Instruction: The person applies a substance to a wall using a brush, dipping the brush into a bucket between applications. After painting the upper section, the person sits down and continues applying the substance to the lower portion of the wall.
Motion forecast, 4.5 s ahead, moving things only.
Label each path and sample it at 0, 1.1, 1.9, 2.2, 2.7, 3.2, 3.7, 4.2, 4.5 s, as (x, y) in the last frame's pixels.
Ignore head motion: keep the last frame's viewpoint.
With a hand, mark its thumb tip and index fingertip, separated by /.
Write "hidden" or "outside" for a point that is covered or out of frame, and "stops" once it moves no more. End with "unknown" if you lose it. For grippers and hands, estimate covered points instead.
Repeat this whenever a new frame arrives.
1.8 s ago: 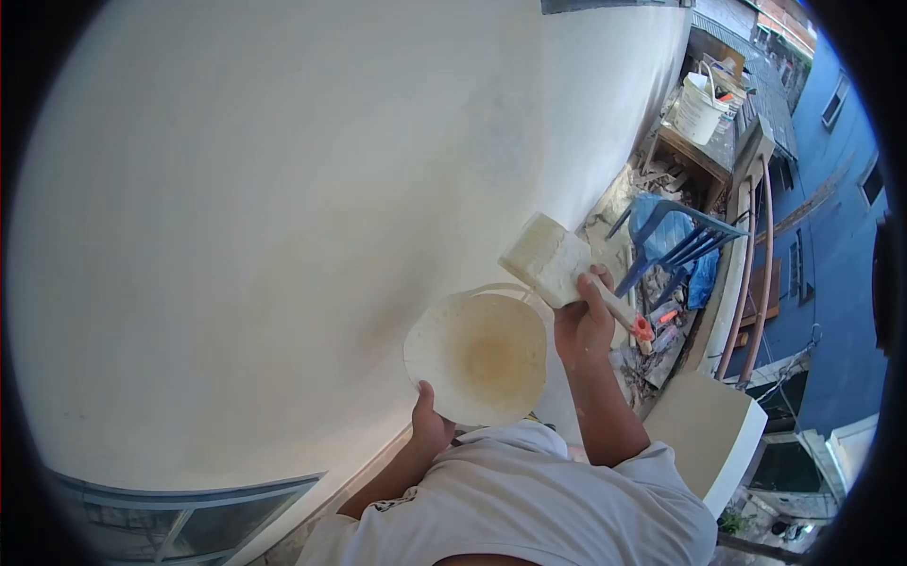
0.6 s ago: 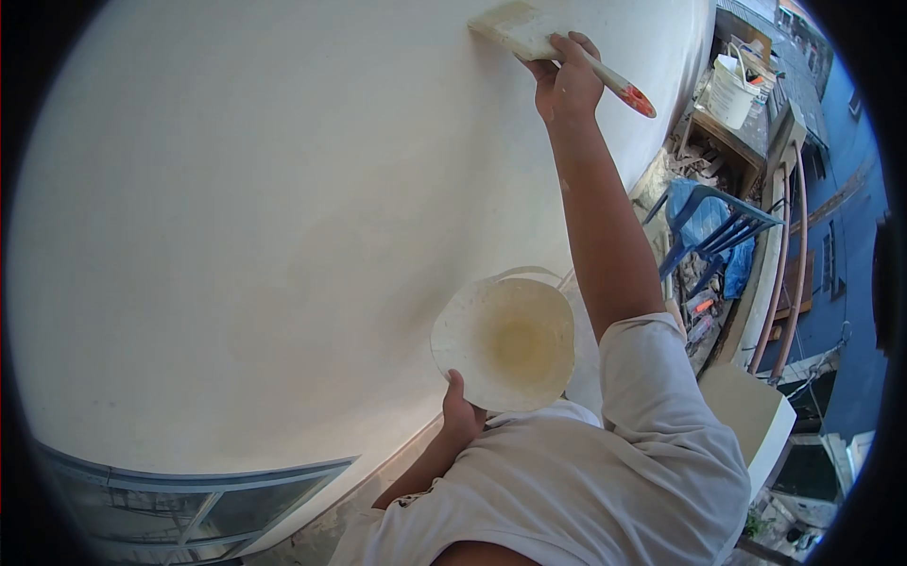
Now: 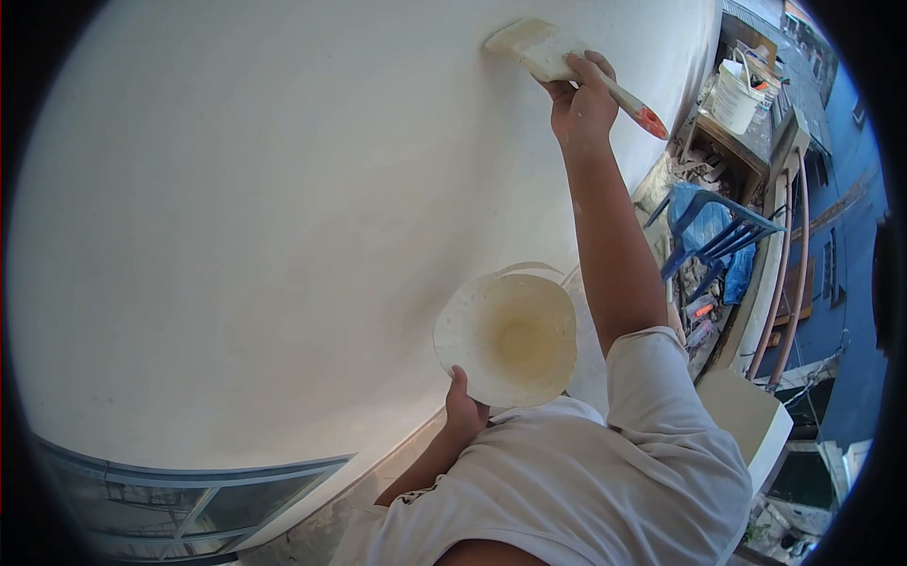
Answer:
wide paintbrush with red-tipped handle: (560, 62) (567, 84) (575, 53) (569, 55) (573, 109) (572, 145) (569, 151) (580, 129) (577, 128)
small white plastic bucket: (505, 338) (512, 334) (509, 333) (506, 333) (500, 334) (495, 334) (500, 337) (511, 328) (514, 320)
right hand: (571, 57)/(583, 51) (578, 81)/(591, 72) (584, 47)/(593, 39) (579, 49)/(588, 41) (578, 101)/(591, 93) (574, 138)/(586, 126) (573, 144)/(585, 135) (587, 129)/(596, 120) (579, 126)/(588, 116)

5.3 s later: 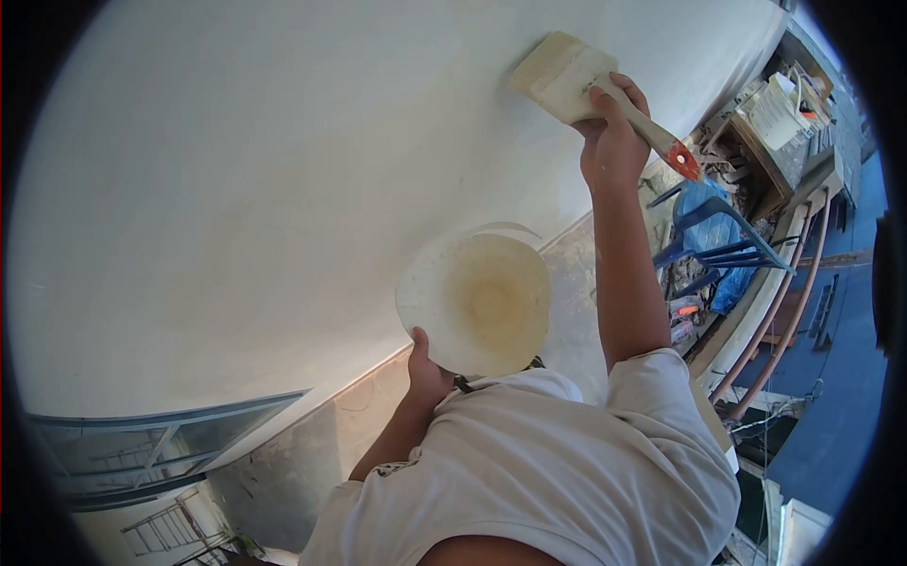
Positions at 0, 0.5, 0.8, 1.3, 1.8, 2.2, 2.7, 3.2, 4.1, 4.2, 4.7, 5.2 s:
wide paintbrush with red-tipped handle: (591, 91) (493, 274) (477, 286) (486, 292) (492, 286) (489, 281) (478, 294) (466, 380) (462, 465) (447, 455) (520, 402) (528, 380)
small white plastic bucket: (473, 303) (471, 296) (473, 288) (472, 297) (475, 303) (464, 316) (464, 320) (454, 333) (425, 358) (426, 360) (439, 352) (462, 337)
left hand: (416, 325)/(441, 311) (412, 326)/(436, 298) (414, 328)/(432, 301) (404, 335)/(427, 304) (406, 332)/(428, 299) (402, 347)/(418, 291) (404, 346)/(422, 303) (388, 340)/(417, 316) (361, 358)/(397, 337) (362, 359)/(397, 338) (370, 356)/(406, 334) (394, 351)/(426, 331)
right hand: (595, 94)/(608, 78) (491, 288)/(471, 264) (476, 303)/(460, 280) (479, 304)/(467, 277) (482, 303)/(471, 274) (480, 295)/(472, 269) (473, 310)/(466, 286) (469, 386)/(463, 372) (455, 467)/(456, 472) (452, 460)/(450, 464) (517, 416)/(534, 409) (531, 391)/(538, 380)

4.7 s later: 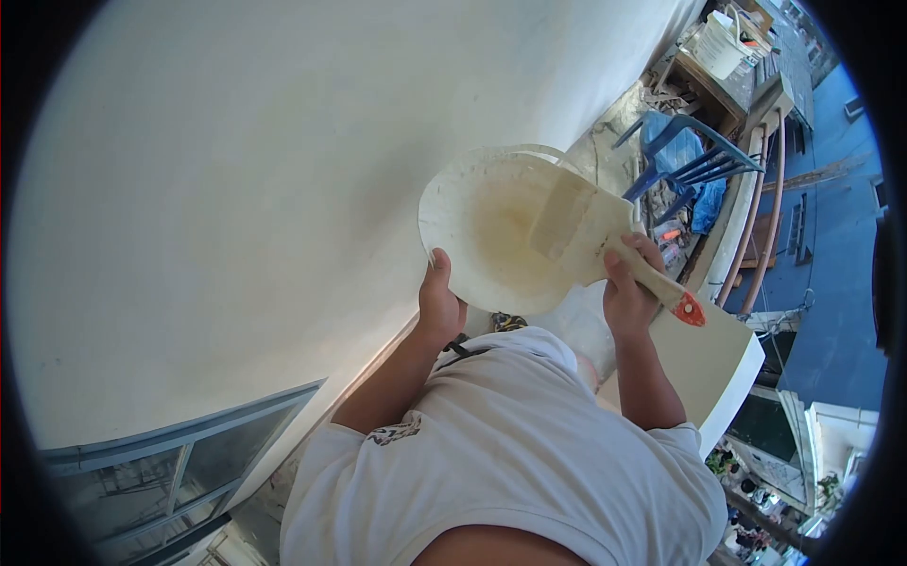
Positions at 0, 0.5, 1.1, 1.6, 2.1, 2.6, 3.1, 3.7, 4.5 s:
wide paintbrush with red-tipped handle: (602, 241) (599, 225) (584, 91) outside outside outside (502, 23) outside outside
small white plastic bucket: (502, 231) (516, 218) (487, 255) (472, 274) (469, 273) (467, 272) (469, 275) (466, 270) (462, 264)
left hand: (433, 246)/(459, 228) (456, 239)/(476, 225) (424, 267)/(451, 257) (411, 287)/(438, 279) unknown
right hand: (604, 257)/(617, 243) (604, 236)/(608, 221) (606, 95)/(616, 84) outside outside outside (513, 14)/(531, 6) outside outside

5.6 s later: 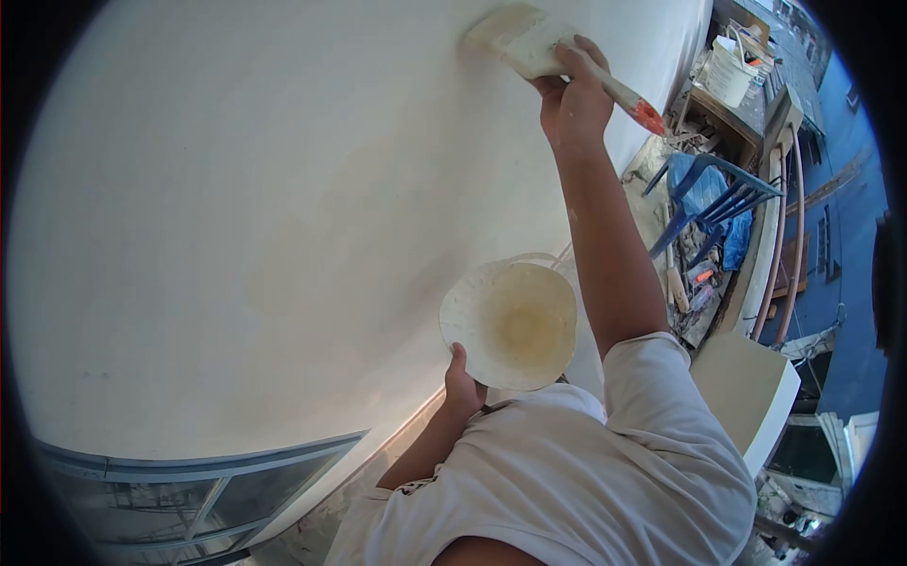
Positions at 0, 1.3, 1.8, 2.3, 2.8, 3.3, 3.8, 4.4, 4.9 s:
wide paintbrush with red-tipped handle: (550, 54) (484, 78) (470, 55) (467, 96) (476, 136) (480, 158) (374, 153) (386, 171) (391, 140)
small white plastic bucket: (507, 324) (498, 331) (493, 335) (495, 343) (489, 347) (477, 352) (464, 356) (453, 369) (454, 372)
left hand: (456, 341)/(478, 331) (443, 346)/(468, 334) (440, 350)/(464, 338) (442, 357)/(466, 345) (434, 359)/(460, 346) (421, 361)/(448, 349) (410, 365)/(438, 355) (399, 376)/(427, 366) (400, 378)/(428, 368)
right hand: (554, 56)/(568, 43) (494, 67)/(519, 55) (483, 52)/(507, 38) (477, 93)/(502, 77) (483, 130)/(505, 115) (482, 148)/(504, 130) (383, 139)/(424, 115) (393, 158)/(423, 132) (386, 143)/(425, 110)

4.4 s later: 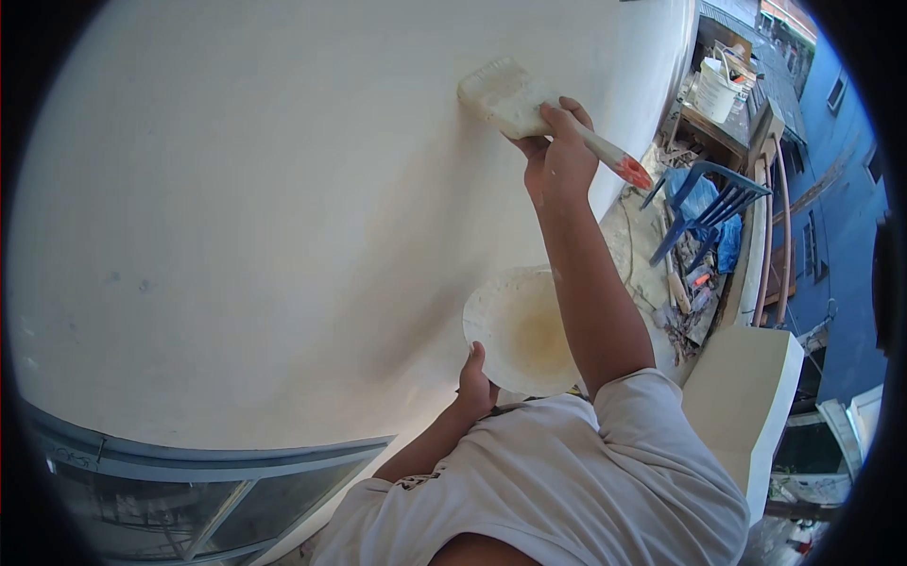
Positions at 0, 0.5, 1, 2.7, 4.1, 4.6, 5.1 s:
wide paintbrush with red-tipped handle: (536, 113) (559, 86) (556, 93) (501, 129) (492, 167) (506, 178) (523, 220)
small white plastic bucket: (527, 330) (529, 332) (534, 335) (519, 345) stops
right hand: (552, 101)/(564, 92) (566, 84)/(578, 74) (567, 96)/(582, 86) (513, 125)/(535, 110) (502, 160)/(524, 143) (514, 176)/(535, 160) (519, 208)/(534, 193)

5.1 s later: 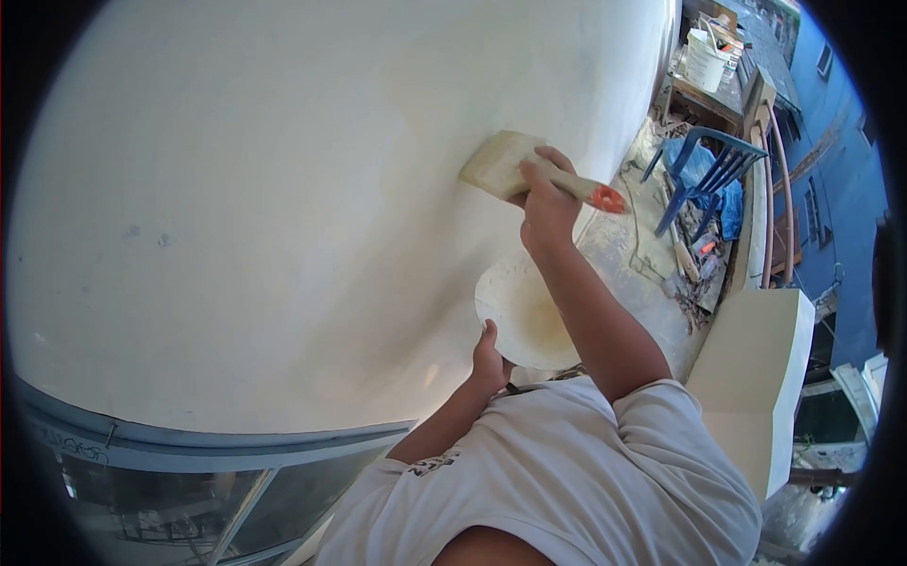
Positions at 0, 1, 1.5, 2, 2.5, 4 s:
wide paintbrush with red-tipped handle: (527, 170) (570, 124) (605, 130) (687, 173) (648, 140) (626, 136)
small white plastic bucket: (533, 311) (545, 296) (564, 261) (602, 221) (615, 181) (630, 151)
left hand: (490, 317)/(510, 312) (500, 309)/(516, 302) (524, 273)/(536, 271) (564, 226)/(572, 228) (583, 193)/(575, 194) (613, 174)/(588, 163)
right hand: (522, 157)/(535, 145) (569, 117)/(578, 106) (609, 128)/(612, 119) (693, 168)/(690, 164) (648, 146)/(640, 134) (621, 143)/(635, 146)

